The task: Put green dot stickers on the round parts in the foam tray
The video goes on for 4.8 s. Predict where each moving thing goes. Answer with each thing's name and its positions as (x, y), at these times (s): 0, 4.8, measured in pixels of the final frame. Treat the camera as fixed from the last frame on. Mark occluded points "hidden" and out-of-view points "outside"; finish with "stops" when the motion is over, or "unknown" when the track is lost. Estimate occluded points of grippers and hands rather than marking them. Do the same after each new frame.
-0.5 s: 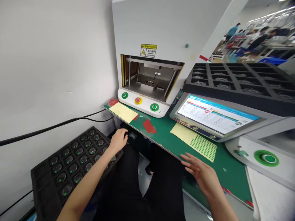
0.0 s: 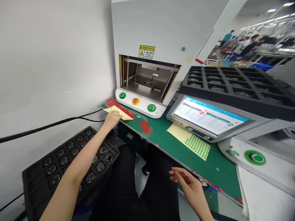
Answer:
black foam tray of round parts: (69, 172) outside

